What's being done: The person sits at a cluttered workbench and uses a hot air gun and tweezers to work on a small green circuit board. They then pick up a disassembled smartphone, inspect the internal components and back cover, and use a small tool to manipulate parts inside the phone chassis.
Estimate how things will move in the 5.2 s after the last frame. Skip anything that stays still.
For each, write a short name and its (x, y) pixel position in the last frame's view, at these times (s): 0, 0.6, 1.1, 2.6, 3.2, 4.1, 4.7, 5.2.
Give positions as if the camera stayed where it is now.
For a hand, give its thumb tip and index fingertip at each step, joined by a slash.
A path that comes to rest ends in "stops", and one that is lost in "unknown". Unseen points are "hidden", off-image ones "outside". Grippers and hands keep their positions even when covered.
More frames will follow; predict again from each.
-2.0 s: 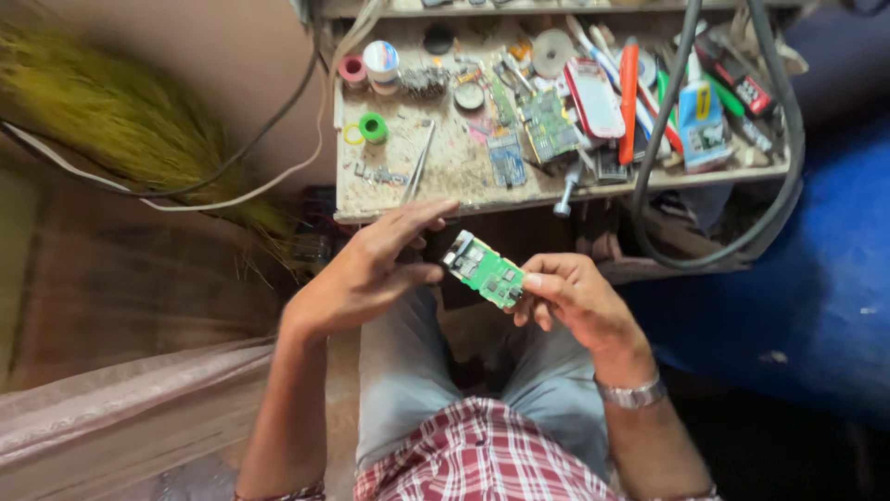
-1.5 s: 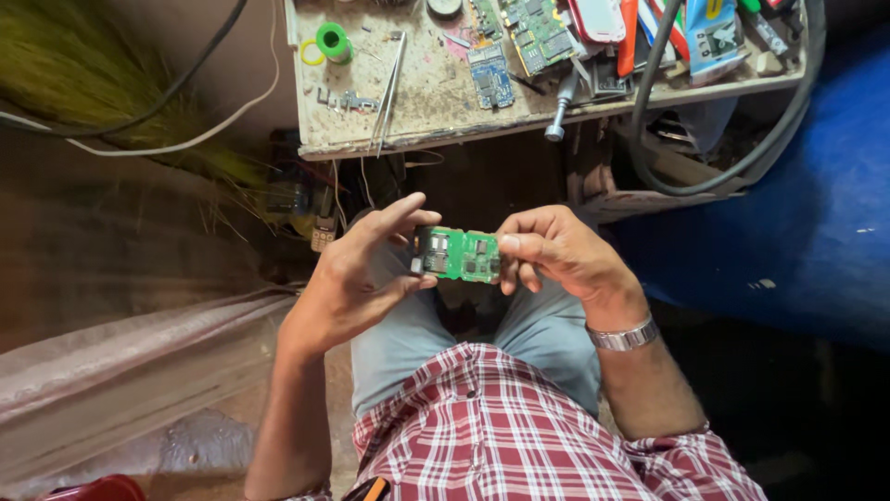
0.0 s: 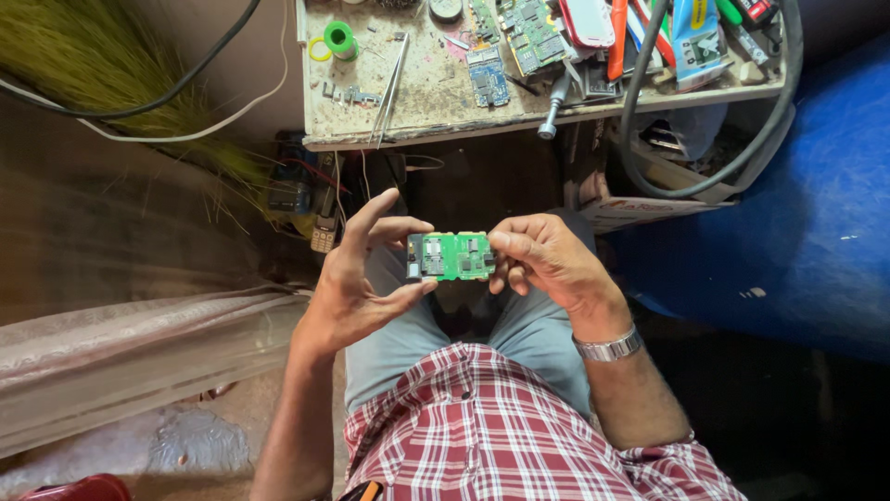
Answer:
small green circuit board: (451, 256) (450, 257) (450, 257) (434, 145) (429, 81) (428, 72) stops
left hand: (432, 285)/(391, 188) (431, 284)/(388, 190) (431, 284)/(389, 186) (418, 186)/(363, 83) (415, 127)/(385, 16) (387, 139)/(353, 74) (399, 267)/(390, 246) (400, 265)/(384, 242)
right hand: (500, 235)/(492, 254) (501, 234)/(492, 253) (496, 235)/(490, 257) (511, 186)/(494, 181) (432, 209)/(416, 203) (495, 282)/(458, 258) (490, 367)/(392, 255) (282, 213)/(200, 182)

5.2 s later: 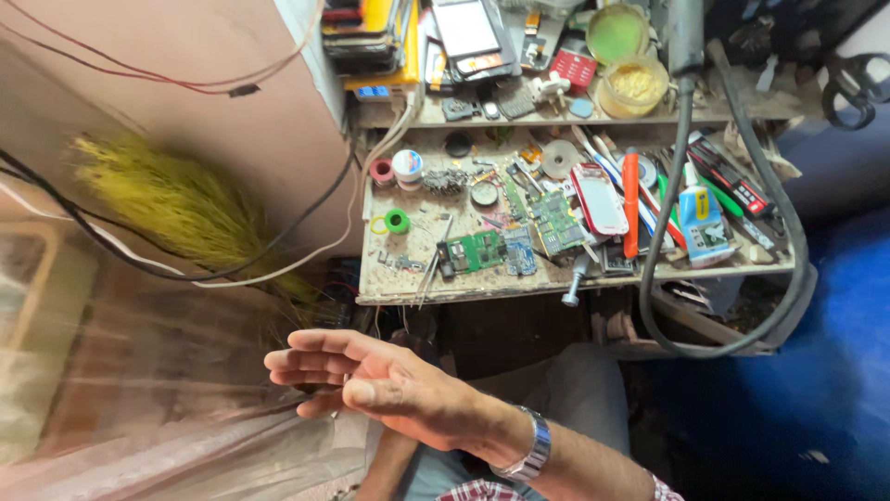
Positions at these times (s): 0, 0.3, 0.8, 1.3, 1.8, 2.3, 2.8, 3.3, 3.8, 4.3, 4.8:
small green circuit board: (471, 252) (471, 252) (471, 252) (471, 252) (471, 252) (471, 252) (471, 252) (475, 258) (475, 262) (485, 261) (528, 285)
left hand: (434, 379)/(420, 356) (431, 368)/(414, 341) (437, 362)/(414, 329) (436, 358)/(408, 332) (437, 353)/(408, 329) (440, 358)/(411, 328) (438, 363)/(411, 334) (438, 365)/(409, 331) (437, 365)/(409, 333) (437, 364)/(410, 335) (448, 370)/(438, 344)
right hand: (359, 388)/(293, 341) (339, 394)/(278, 349) (313, 412)/(265, 373) (305, 424)/(256, 379) (297, 424)/(256, 384) (324, 408)/(292, 358) (535, 227)/(526, 202) (493, 287)/(482, 241) (494, 270)/(485, 242) (512, 259)/(502, 246) (561, 296)/(553, 283)

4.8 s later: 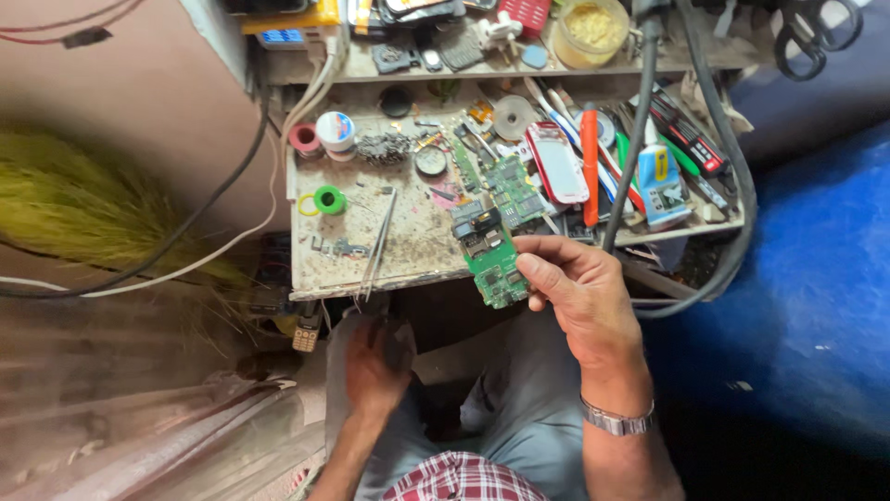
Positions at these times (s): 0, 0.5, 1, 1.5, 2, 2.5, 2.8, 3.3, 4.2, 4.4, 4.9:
small green circuit board: (489, 255) (508, 271) (502, 270) (519, 267) (640, 257) (636, 255) (645, 258) (647, 264) (600, 308) (563, 318) (537, 322)
red and white phone housing: (558, 163) (558, 163) (558, 163) (558, 163) (558, 163) (558, 163) (558, 163) (574, 157) (514, 227) (475, 278) (418, 260)
left hand: (410, 342)/(396, 316) (475, 313)/(489, 310) (485, 311)/(494, 311) (497, 309)/(501, 306) (555, 157)/(528, 151) (599, 182)/(592, 174) (551, 116)/(526, 117) (552, 132)/(520, 129) (488, 194)/(511, 183) (457, 251)/(479, 236) (426, 250)/(399, 191)
right hand: (525, 262)/(515, 247) (536, 279)/(529, 258) (528, 283)/(525, 260) (550, 278)/(546, 257) (668, 272)/(658, 256) (659, 271)/(652, 256) (668, 273)/(661, 259) (671, 278)/(663, 264) (632, 314)/(620, 294) (595, 326)/(581, 308) (569, 329)/(555, 311)

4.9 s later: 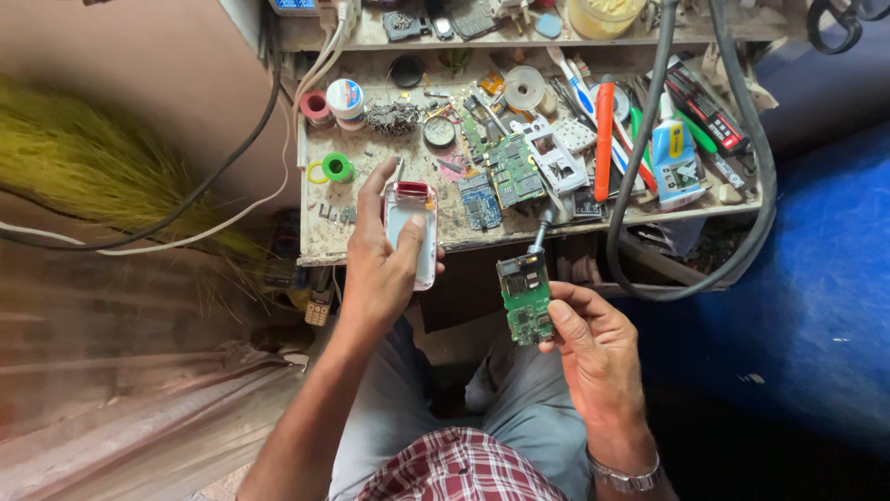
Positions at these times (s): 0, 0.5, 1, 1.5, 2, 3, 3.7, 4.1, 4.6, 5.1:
small green circuit board: (527, 298) (525, 296) (538, 292) (554, 286) (584, 276) (508, 260) (476, 248) (416, 188) (440, 203) (440, 203)
red and white phone housing: (410, 234) (424, 236) (455, 204) (498, 152) (588, 140) (575, 138) stops
left hand: (417, 224)/(393, 165) (423, 221)/(404, 164) (448, 197)/(436, 143) (479, 141)/(467, 83) (571, 116)/(575, 79) (485, 293)/(479, 274) (425, 257)/(429, 251) (411, 252)/(414, 219) (428, 270)/(435, 230) (440, 265)/(433, 239)
right hand: (560, 306)/(547, 288) (558, 304)/(546, 286) (570, 304)/(561, 283) (585, 300)/(579, 277) (611, 293)/(612, 268) (528, 274)/(542, 240) (499, 264)/(517, 230) (493, 259)/(503, 227) (268, 474)/(221, 412) unknown

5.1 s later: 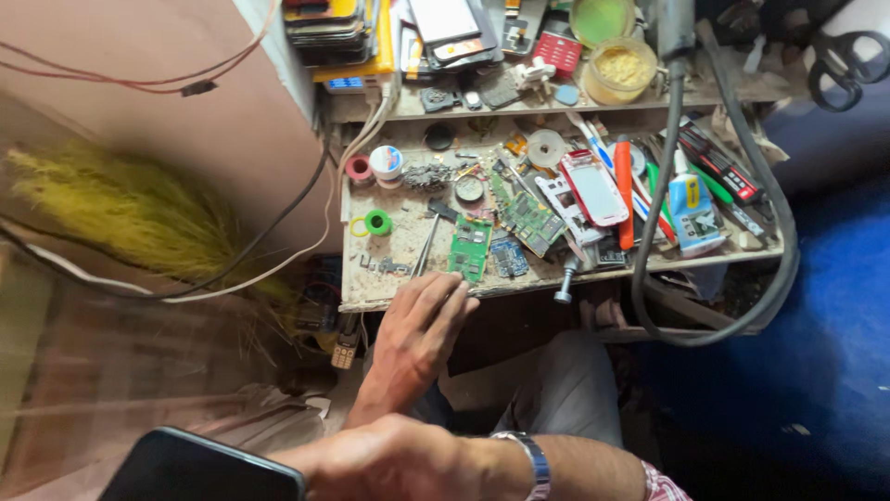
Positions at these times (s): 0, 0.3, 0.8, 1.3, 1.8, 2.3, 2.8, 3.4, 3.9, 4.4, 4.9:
black smartphone: hidden (245, 435) (321, 452) (371, 463) (406, 471) (513, 364) (518, 382) (514, 402) (487, 386) (503, 397) (476, 380)
dark smartphone back cover: hidden hidden hidden hidden hidden hidden hidden hidden (497, 385) (508, 395) (525, 396)
left hand: (472, 308)/(467, 285) (469, 306)/(466, 289) (445, 343)/(441, 331) (483, 380)/(482, 366) (457, 398)/(461, 384) (415, 386)/(452, 357) (464, 404)/(457, 357) (522, 436)/(511, 359) (480, 396)/(514, 377) (508, 422)/(497, 355) (450, 383)/(492, 384)

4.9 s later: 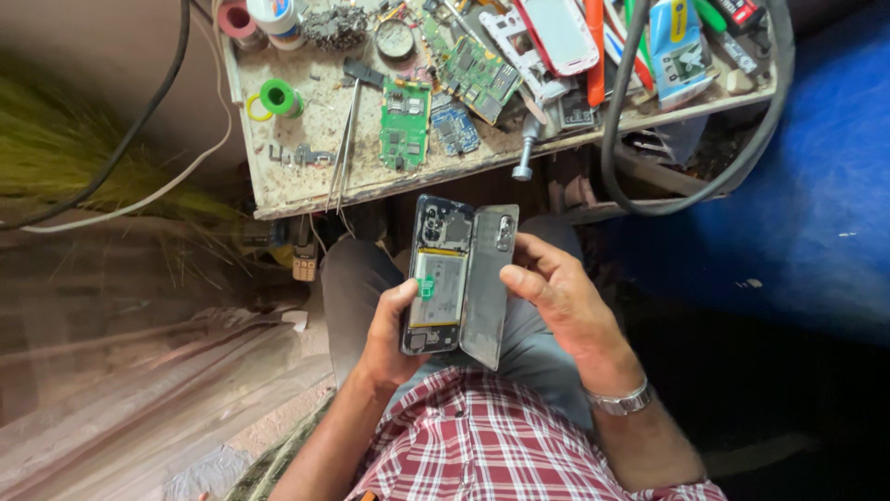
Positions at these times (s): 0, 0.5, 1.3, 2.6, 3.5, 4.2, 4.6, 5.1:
black smartphone: (438, 276) (435, 282) (423, 284) (410, 284) (402, 298) stops
dark smartphone back cover: (489, 285) (496, 293) (541, 276) (542, 283) (528, 288) (509, 290) (494, 288) (495, 284)
left hand: (409, 282)/(457, 279) (405, 293)/(454, 281) (397, 273)/(444, 254) (387, 288)/(424, 260) (385, 284)/(407, 264) (364, 280)/(420, 266) (395, 285)/(412, 267) (367, 281)/(405, 264)
right hand: (505, 274)/(489, 241) (520, 280)/(496, 247) (569, 258)/(554, 231) (574, 263)/(556, 237) (558, 269)/(542, 241) (539, 271)/(524, 245) (522, 273)/(511, 244) (523, 269)/(511, 239)

